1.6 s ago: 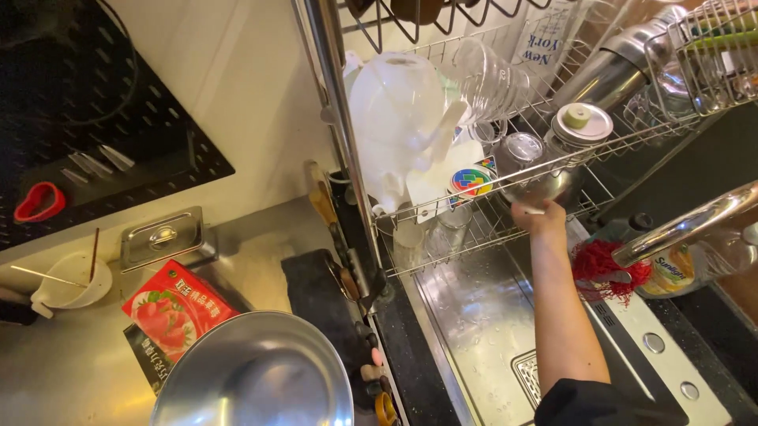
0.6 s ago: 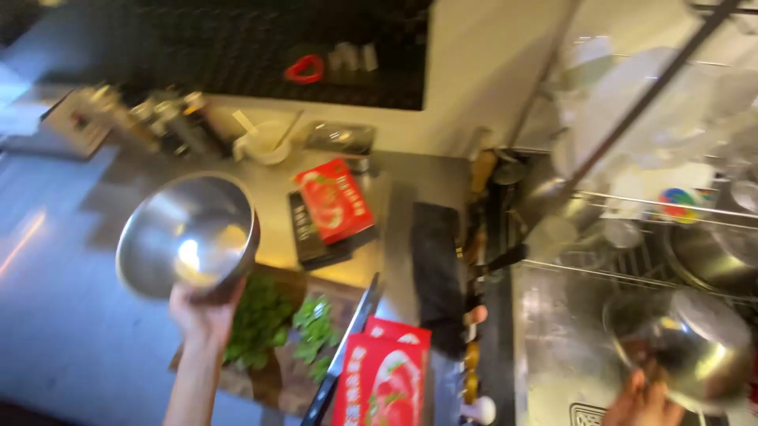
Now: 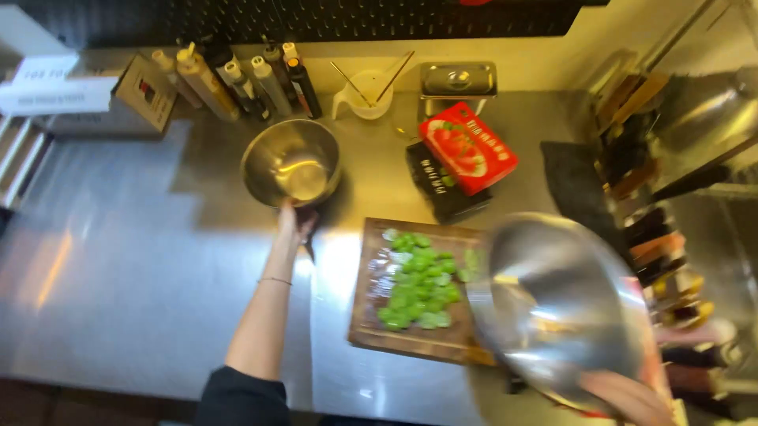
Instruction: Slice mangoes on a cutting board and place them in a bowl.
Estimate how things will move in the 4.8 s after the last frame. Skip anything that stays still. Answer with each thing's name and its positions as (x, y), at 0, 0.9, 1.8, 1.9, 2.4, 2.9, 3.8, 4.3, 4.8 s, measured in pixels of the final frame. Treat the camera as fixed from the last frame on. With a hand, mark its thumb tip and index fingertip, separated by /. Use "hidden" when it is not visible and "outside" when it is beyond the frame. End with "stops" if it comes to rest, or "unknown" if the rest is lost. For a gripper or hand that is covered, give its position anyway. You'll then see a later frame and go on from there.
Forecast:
large steel mixing bowl: (291, 163) (296, 145) stops
smaller steel mixing bowl: (559, 310) (287, 261) stops
pile of round green grape slices: (417, 284) (417, 284) (417, 286) (418, 284) (423, 277) (393, 253) (419, 278) (413, 276) (283, 266)
left hand: (292, 195)/(302, 199) (398, 237)/(393, 217) (403, 224)/(404, 214) (405, 228)/(406, 217) (412, 230)/(417, 222) (368, 222)/(369, 214) (407, 287)/(401, 264) (399, 255)/(406, 248) (261, 245)/(270, 233)
right hand: (577, 390)/(564, 366) (425, 259)/(440, 234) (417, 225)/(415, 214) (415, 233)/(413, 223) (431, 232)/(425, 222) (370, 223)/(370, 218) (427, 279)/(433, 259) (414, 264)/(408, 258) (285, 242)/(276, 243)

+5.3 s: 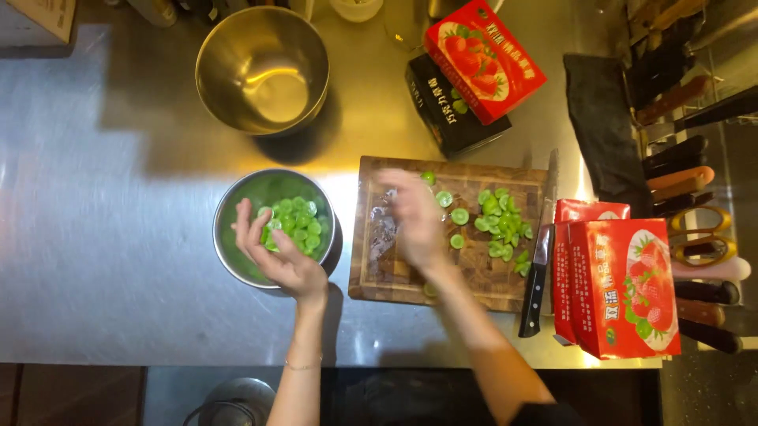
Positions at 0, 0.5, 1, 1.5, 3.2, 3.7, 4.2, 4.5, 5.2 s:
left hand: (265, 225)/(255, 206) (447, 291)/(420, 240) (364, 297)/(357, 276) outside/(247, 425) (358, 313)/(356, 311) (370, 312)/(364, 305) (354, 370)/(350, 360) (301, 255)/(288, 235) (412, 255)/(416, 237)
right hand: (403, 195)/(378, 182) (422, 244)/(426, 216) (399, 262)/(400, 237) (470, 178)/(463, 188) unknown

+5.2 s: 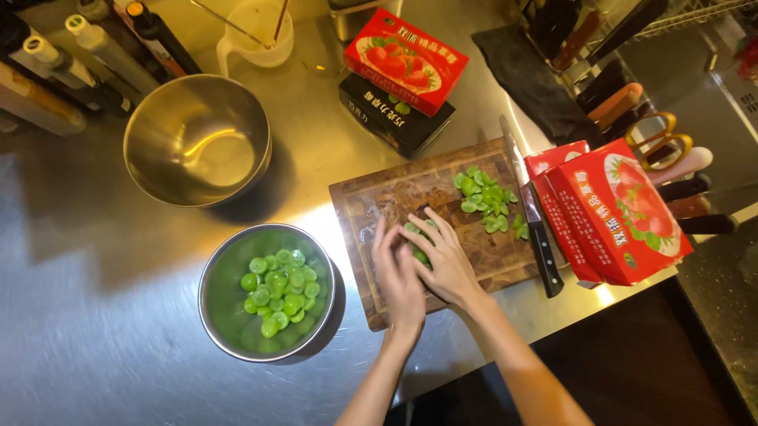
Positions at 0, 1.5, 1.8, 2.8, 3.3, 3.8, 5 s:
small pile of green grape trimmings: (487, 199) (487, 199) (490, 205) hidden hidden (487, 225) (526, 305)
brown and cream ceramic dish: hidden hidden hidden outside outside outside (550, 312)
left hand: (403, 262)/(400, 244) (274, 277)/(261, 260) (485, 205)/(478, 186) unknown
right hand: (416, 247)/(414, 220) (369, 283)/(361, 267) (516, 245)/(517, 227) outside outside outside (594, 295)/(566, 291)

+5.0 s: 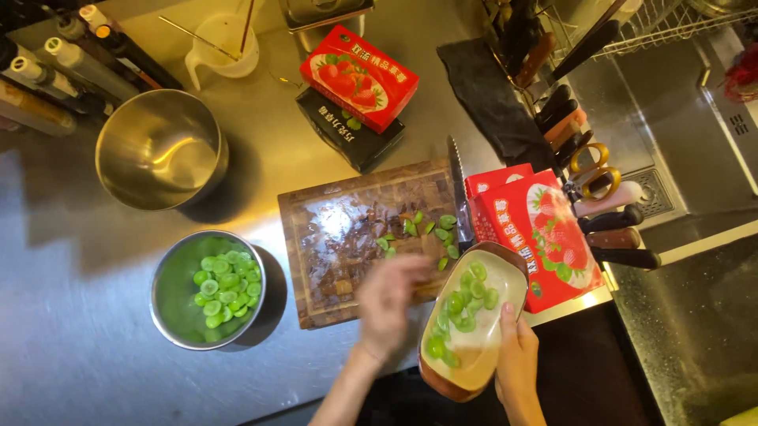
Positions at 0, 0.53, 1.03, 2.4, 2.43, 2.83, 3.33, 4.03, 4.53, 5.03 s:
small pile of green grape trimmings: (462, 310) (499, 300) (453, 300) (412, 223) (410, 227) (349, 260) (296, 169) (268, 142) (268, 142) hidden
brown and cream ceramic dish: (474, 319) (516, 309) (463, 307) (420, 223) (418, 229) (355, 261) (299, 167) (265, 141) (265, 141) hidden
left hand: (430, 285)/(426, 258) (459, 263)/(456, 215) (418, 217)/(415, 206) (368, 250)/(365, 242) (366, 248)/(363, 240) (325, 268)/(327, 256) (276, 180)/(291, 182) (277, 174)/(275, 169) (460, 313)/(464, 297) outside
right hand: (513, 308)/(493, 301) (552, 297)/(533, 286) (492, 290)/(478, 286) (446, 198)/(451, 193) (441, 202)/(447, 196) (391, 229)/(384, 223) (425, 217)/(428, 205) (351, 187)/(350, 178) (630, 419)/(636, 409) outside

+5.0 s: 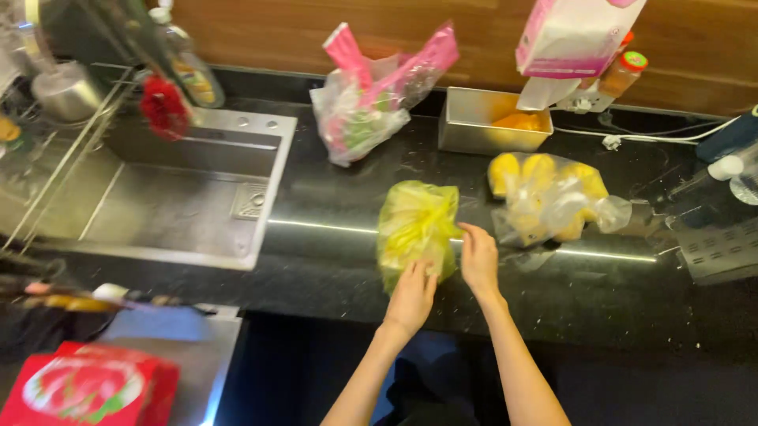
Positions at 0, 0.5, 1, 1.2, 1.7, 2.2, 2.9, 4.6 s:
knotted yellow plastic bag: (417, 231) (414, 225) (367, 206) stops
small clear bag with pale fruit: (557, 215) (557, 215) (560, 194) (523, 209) (431, 265) (449, 221) (435, 217) hidden
clear bag of mangoes: (548, 186) (548, 186) (548, 186) (548, 186) (548, 186) (548, 186) (508, 199) hidden
left hand: (428, 280)/(425, 269) (432, 262)/(426, 236) (496, 231)/(478, 205) (487, 219)/(479, 213) (377, 237)/(384, 240) (459, 205)/(455, 201) (495, 211)/(496, 206) outside/(214, 411)
right hand: (467, 234)/(466, 227) (493, 244)/(486, 239) (541, 212)/(566, 198) (502, 226)/(505, 216) (460, 263)/(464, 245) (547, 215)/(561, 205) (506, 238)/(498, 220) unknown

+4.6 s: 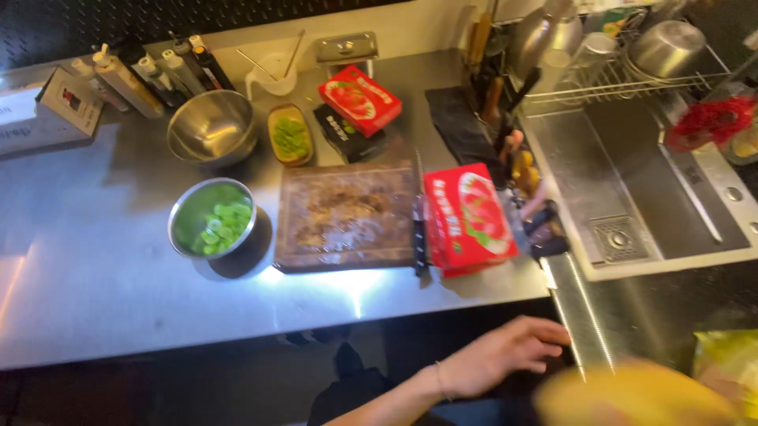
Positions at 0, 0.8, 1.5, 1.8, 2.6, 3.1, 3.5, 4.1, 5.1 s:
yellow mango: hidden (291, 205) (281, 206) (305, 221) (306, 203) (304, 205) (310, 206) (303, 207) (313, 205)
serrated knife with black handle: (419, 219) (366, 190) (329, 170) (405, 113) (270, 218) (269, 221) (263, 213) (290, 211) (273, 187)
left hand: (531, 360)/(550, 344) (271, 192)/(305, 185) (264, 204)/(256, 199) (266, 214)/(292, 202) (287, 184)/(319, 186) (285, 189)/(314, 189) (284, 198)/(309, 193) (278, 197)/(301, 190) (279, 202)/(304, 192)

